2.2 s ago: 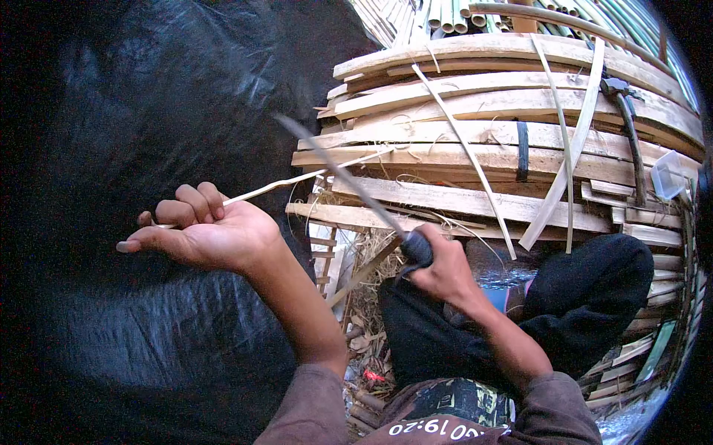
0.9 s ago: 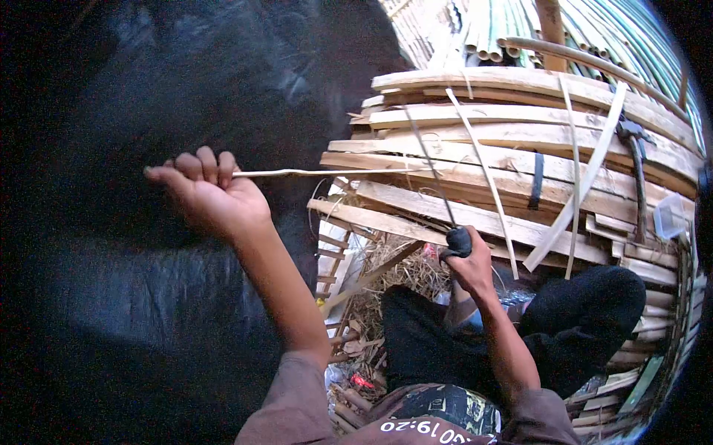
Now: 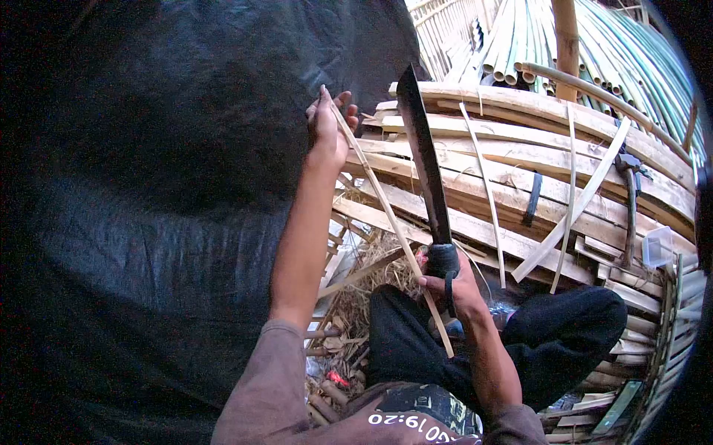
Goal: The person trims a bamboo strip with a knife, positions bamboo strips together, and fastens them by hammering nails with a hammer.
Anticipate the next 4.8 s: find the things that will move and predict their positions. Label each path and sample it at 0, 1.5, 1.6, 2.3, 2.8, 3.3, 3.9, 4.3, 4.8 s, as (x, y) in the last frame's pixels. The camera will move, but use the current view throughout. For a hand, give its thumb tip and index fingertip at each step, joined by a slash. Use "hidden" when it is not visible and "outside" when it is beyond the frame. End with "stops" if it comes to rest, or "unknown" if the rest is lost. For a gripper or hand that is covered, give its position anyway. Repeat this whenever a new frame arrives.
long knife with black wrapped handle: (430, 184) (393, 189) (393, 188) (395, 185) (413, 183) (418, 186) (404, 181) (431, 187) (408, 186)
thin pale bamboo strip: (389, 214) (371, 174) (373, 173) (362, 162) (363, 154) (366, 158) (370, 159) (376, 162) (368, 169)
left hand: (324, 87)/(335, 94) (261, 153)/(282, 142) (261, 149)/(284, 141) (255, 114)/(282, 140) (216, 126)/(291, 109) (216, 157)/(285, 118) (225, 167)/(291, 128) (228, 178)/(298, 129) (223, 185)/(289, 145)
right hand: (416, 281)/(428, 255) (425, 273)/(435, 244) (428, 267)/(438, 242) (422, 263)/(431, 239) (433, 259)/(442, 238) (436, 257)/(446, 238) (440, 258)/(445, 234) (452, 251)/(459, 235) (444, 258)/(448, 236)

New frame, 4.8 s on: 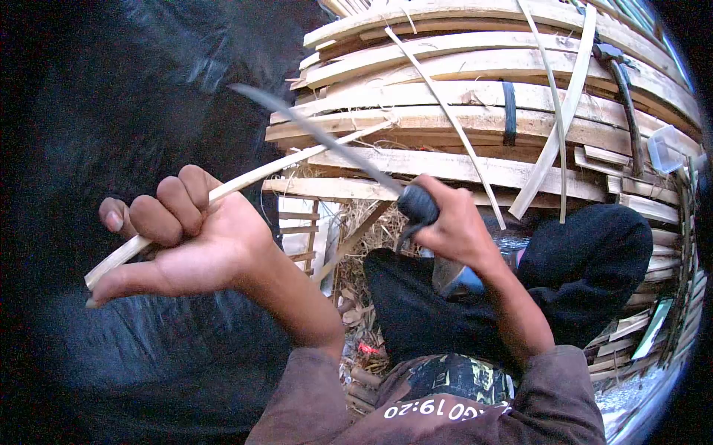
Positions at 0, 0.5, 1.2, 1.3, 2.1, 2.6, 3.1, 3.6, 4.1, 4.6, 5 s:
long knife with black wrapped handle: (343, 151) (341, 155) (378, 137) (388, 137) (400, 136) (406, 142) (412, 143) (409, 149) (409, 155) (423, 155) (424, 153)
thin pale bamboo strip: (251, 177) (256, 174) (247, 165) (244, 160) (240, 144) (231, 124) (241, 98) (240, 111) (238, 112) (237, 117) (242, 125)
left hand: (100, 308)/(126, 220) (103, 309)/(123, 220) (88, 274)/(124, 191) (86, 275)/(118, 191) (64, 231)/(117, 159) (62, 186)/(117, 131) (62, 137)/(116, 87) (66, 157)/(115, 111) (66, 146)/(118, 108) (66, 167)/(113, 102) (71, 209)/(108, 153)
right hand: (419, 226)/(416, 197) (418, 227)/(412, 193) (430, 204)/(434, 183) (432, 200)/(437, 180) (436, 203)/(444, 185) (431, 208)/(447, 189) (436, 213)/(448, 194) (449, 222)/(457, 201) (450, 228)/(457, 206) (459, 226)/(465, 205) (456, 224)/(462, 203)

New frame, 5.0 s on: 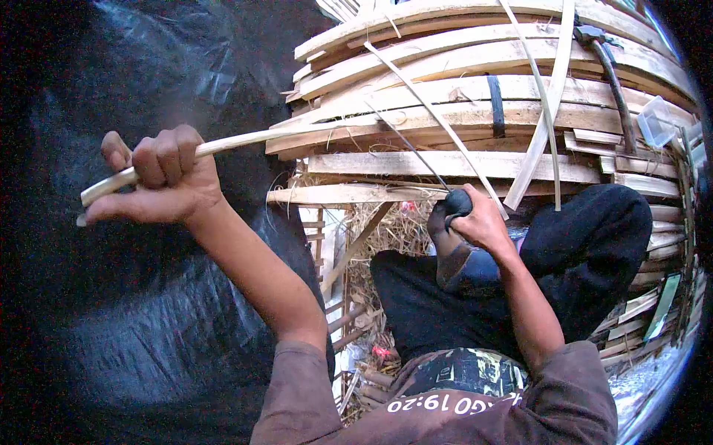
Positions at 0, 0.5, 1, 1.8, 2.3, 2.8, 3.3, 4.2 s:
long knife with black wrapped handle: (416, 152) (397, 151) (361, 138) (361, 154) (372, 158) (376, 148) (386, 145) (405, 152)
thin pale bamboo strip: (239, 140) (238, 147) (234, 134) (230, 154) (233, 157) (238, 156) (236, 153) (235, 145)
left hand: (87, 223)/(120, 172) (88, 246)/(118, 188) (77, 181)/(131, 131) (93, 198)/(141, 174) (95, 200)/(134, 179) (98, 187)/(142, 176) (97, 187)/(143, 175) (100, 176)/(118, 151)
right hand: (453, 218)/(457, 197) (445, 222)/(447, 200) (410, 234)/(414, 197) (406, 230)/(413, 203) (408, 226)/(414, 204) (418, 218)/(422, 198) (424, 209)/(430, 191) (435, 217)/(441, 195)

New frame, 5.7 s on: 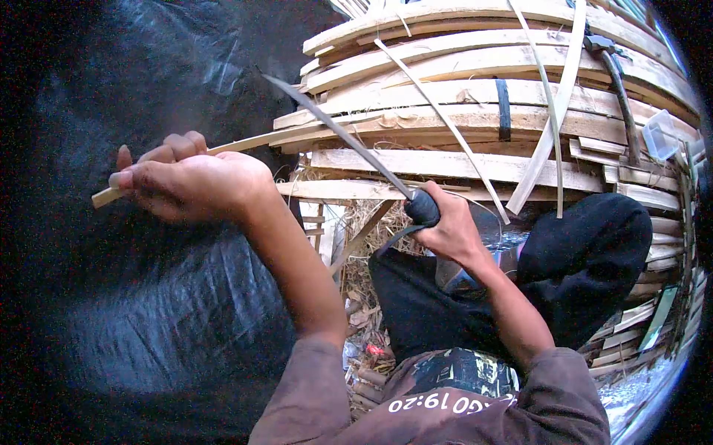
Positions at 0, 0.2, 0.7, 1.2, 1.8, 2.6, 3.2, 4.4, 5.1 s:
long knife with black wrapped handle: (359, 148) (406, 148) (383, 157) (382, 161) (411, 164) (454, 141) (454, 138) (383, 198) (531, 46)
thin pale bamboo strip: (251, 142) (246, 140) (242, 137) (245, 139) (247, 140) (412, 322) (415, 337) (410, 325) hidden
left hand: (116, 182)/(130, 143) (112, 172)/(129, 135) (113, 167)/(131, 133) (113, 170)/(129, 141) (123, 171)/(141, 156) (432, 315)/(428, 298) (479, 333)/(481, 314) (477, 324)/(486, 313) (368, 137)/(356, 118)
right hand: (419, 221)/(422, 196) (433, 211)/(441, 193) (419, 223)/(424, 199) (416, 224)/(419, 200) (431, 218)/(436, 196) (452, 196)/(466, 179) (461, 198)/(475, 181) (430, 248)/(431, 222) (563, 116)/(572, 81)

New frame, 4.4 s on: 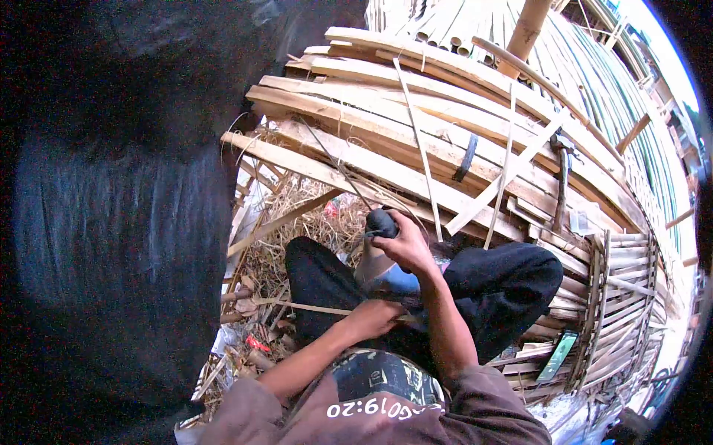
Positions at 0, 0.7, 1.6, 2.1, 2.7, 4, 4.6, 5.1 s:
long knife with black wrapped handle: (348, 181) (515, 122) (541, 152) (540, 163) stops
thin pale bamboo strip: (329, 310) hidden (331, 89) (325, 120) (317, 166) (278, 159) (294, 158) (280, 160)
thin greenish bamboo strip: (421, 148) (421, 148) (421, 148) (421, 148) (429, 89) (374, 129) (375, 128) (376, 117)
left hand: (396, 323)/(405, 315) (358, 127)/(356, 107) (340, 87)/(337, 84) (319, 91)/(308, 80) (347, 77)/(342, 84) (309, 40)/(307, 53) (318, 25)/(323, 26) (309, 12)/(314, 21)
right hand: (376, 238)/(382, 217) (517, 174)/(533, 156) (534, 189)/(552, 169) (457, 194)/(465, 178) (444, 198)/(443, 192) (431, 226)/(427, 220) (428, 226)/(422, 213) (435, 220)/(431, 209)

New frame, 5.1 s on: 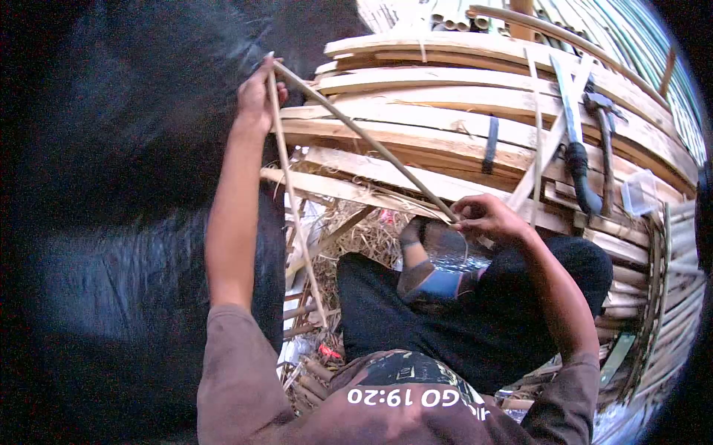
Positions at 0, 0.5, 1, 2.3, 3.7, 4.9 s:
thin pale bamboo strip: (292, 198) (295, 207) (314, 188) (530, 145) (444, 151) (469, 152)
thin greenish bamboo strip: (365, 137) (371, 127) (347, 89) (452, 62) (388, 63) (410, 69)
left hand: (267, 58)/(279, 62) (248, 59)/(260, 64) (215, 80)/(226, 80) (379, 128)/(394, 121) (344, 138)/(352, 131) (342, 145)/(357, 138)
right hand: (456, 228)/(453, 215) (465, 223)/(468, 198) (499, 196)/(506, 171) (513, 149)/(503, 147) (633, 199)/(632, 194) (632, 205)/(631, 200)

